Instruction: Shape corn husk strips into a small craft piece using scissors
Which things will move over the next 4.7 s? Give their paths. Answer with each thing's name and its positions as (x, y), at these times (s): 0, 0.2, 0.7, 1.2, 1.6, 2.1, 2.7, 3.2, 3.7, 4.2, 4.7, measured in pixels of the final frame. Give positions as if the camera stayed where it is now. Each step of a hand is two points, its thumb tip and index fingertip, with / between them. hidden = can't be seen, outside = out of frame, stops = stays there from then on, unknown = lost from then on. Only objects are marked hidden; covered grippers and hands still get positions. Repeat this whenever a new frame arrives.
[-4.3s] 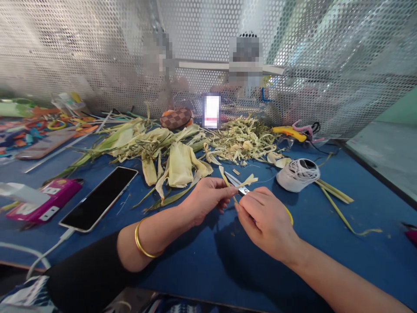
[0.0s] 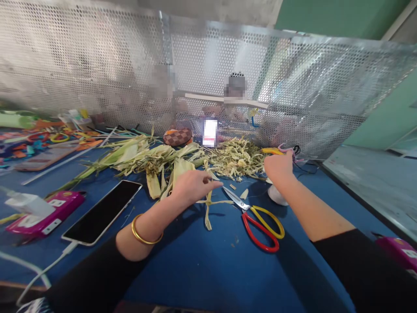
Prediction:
wide pale corn husk strip: (266, 158) (266, 156) (247, 177) (254, 176) (249, 180) (252, 180) (252, 181) (255, 177) (254, 177) (270, 175) (257, 184)
left hand: (221, 183)/(211, 187) (216, 173)/(216, 171) (244, 171)/(242, 178) (244, 175)/(240, 180) (248, 179)/(244, 186) (247, 177)/(244, 181) (249, 178)/(244, 181) (242, 170)/(242, 174) (251, 179)/(246, 180) (239, 165)/(240, 160) (254, 191)/(252, 192)
right hand: (257, 160)/(257, 158) (277, 156)/(271, 162) (265, 179)/(254, 176) (267, 172)/(262, 172) (250, 184)/(248, 174) (255, 179)/(250, 178) (254, 181)/(255, 182) (257, 180)/(258, 181) (261, 175)/(261, 178) (273, 170)/(274, 171) (260, 176)/(264, 180)

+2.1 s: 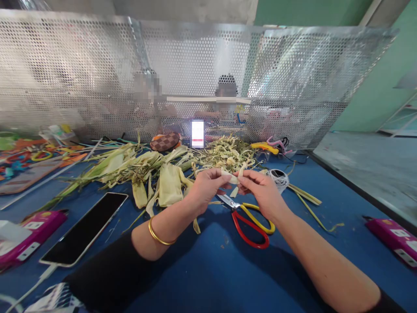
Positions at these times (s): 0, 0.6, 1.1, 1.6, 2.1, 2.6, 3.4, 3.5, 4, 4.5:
wide pale corn husk strip: (235, 179) (235, 180) (237, 176) (236, 176) (252, 171) (241, 183) (232, 189) (231, 192) (228, 176) (220, 169)
left hand: (231, 176)/(228, 180) (233, 177)/(228, 181) (225, 169)/(226, 173) (235, 178)/(230, 180) (222, 165)/(224, 159) (240, 189)/(238, 191) (237, 186)/(238, 188) (238, 187)/(236, 190) (226, 175)/(225, 182) (219, 167)/(216, 174)
right hand: (237, 177)/(235, 177) (238, 179)/(239, 180) (241, 178)/(242, 179) (244, 173)/(244, 176) (255, 167)/(257, 167) (243, 174)/(248, 177) (239, 176)/(242, 183) (237, 177)/(241, 184) (238, 198)/(244, 198) (254, 217)/(241, 203)

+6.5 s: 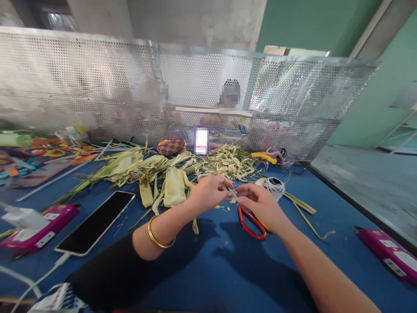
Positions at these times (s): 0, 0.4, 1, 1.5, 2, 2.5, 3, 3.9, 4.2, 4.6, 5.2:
wide pale corn husk strip: (233, 195) (211, 193) (209, 193) (210, 195) (213, 200) (214, 196) (218, 196) (218, 197) (216, 195) stops
left hand: (230, 195)/(233, 192) (217, 196)/(214, 195) (209, 189)/(204, 195) (208, 184)/(209, 197) (212, 188)/(211, 202) (221, 198)/(215, 202) (221, 200)/(220, 202) (223, 197)/(218, 202) (222, 198)/(215, 204) stops
right hand: (235, 198)/(235, 193) (219, 197)/(221, 193) (216, 213)/(210, 207) (220, 213)/(214, 216) (225, 207)/(213, 204) (222, 209)/(216, 210) (222, 202)/(225, 206) (219, 204)/(223, 212) (220, 204)/(223, 207) (220, 207)/(217, 208) (223, 205)/(217, 204)

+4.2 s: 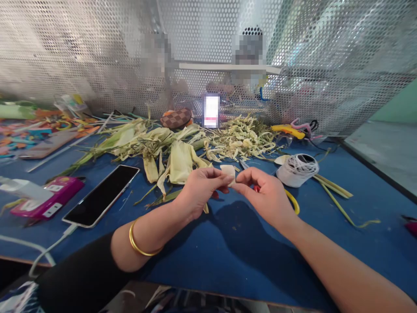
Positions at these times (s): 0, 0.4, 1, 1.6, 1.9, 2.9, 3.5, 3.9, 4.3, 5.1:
wide pale corn husk strip: (229, 173) (228, 173) (227, 173) (234, 175) (241, 175) (236, 174) (232, 170) (232, 171) (233, 173) (235, 176)
right hand: (234, 183)/(237, 186) (234, 187)/(231, 188) (238, 185)/(231, 184) (237, 181)/(239, 188) (241, 181)/(241, 186) (236, 183)/(243, 177) (241, 182)/(233, 185) (239, 182)/(237, 188) (239, 184)/(235, 188) (239, 182)/(241, 182)

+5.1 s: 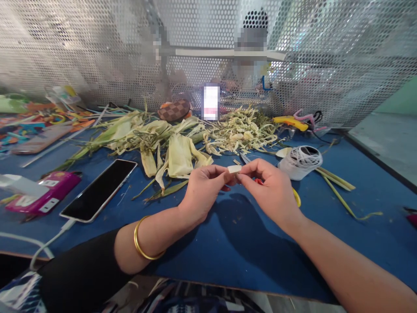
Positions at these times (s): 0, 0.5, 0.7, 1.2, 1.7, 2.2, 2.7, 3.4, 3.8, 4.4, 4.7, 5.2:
right hand: (240, 175)/(241, 175) (238, 174)/(244, 170) (239, 174)/(241, 174) (240, 174)/(236, 177) (239, 173)/(242, 175) (237, 174)/(246, 166) (237, 174)/(240, 174) (240, 171)/(242, 175) (240, 171)/(240, 176) (240, 171)/(238, 176) (241, 170)/(242, 174) (238, 171)/(237, 174)

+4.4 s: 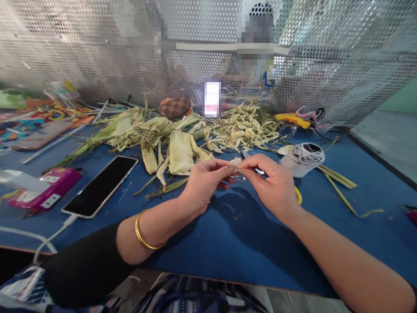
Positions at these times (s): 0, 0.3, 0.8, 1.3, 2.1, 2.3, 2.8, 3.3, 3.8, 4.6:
wide pale corn husk strip: (236, 163) (239, 165) (235, 163) (239, 165) (236, 166) (237, 166) (236, 169) stops

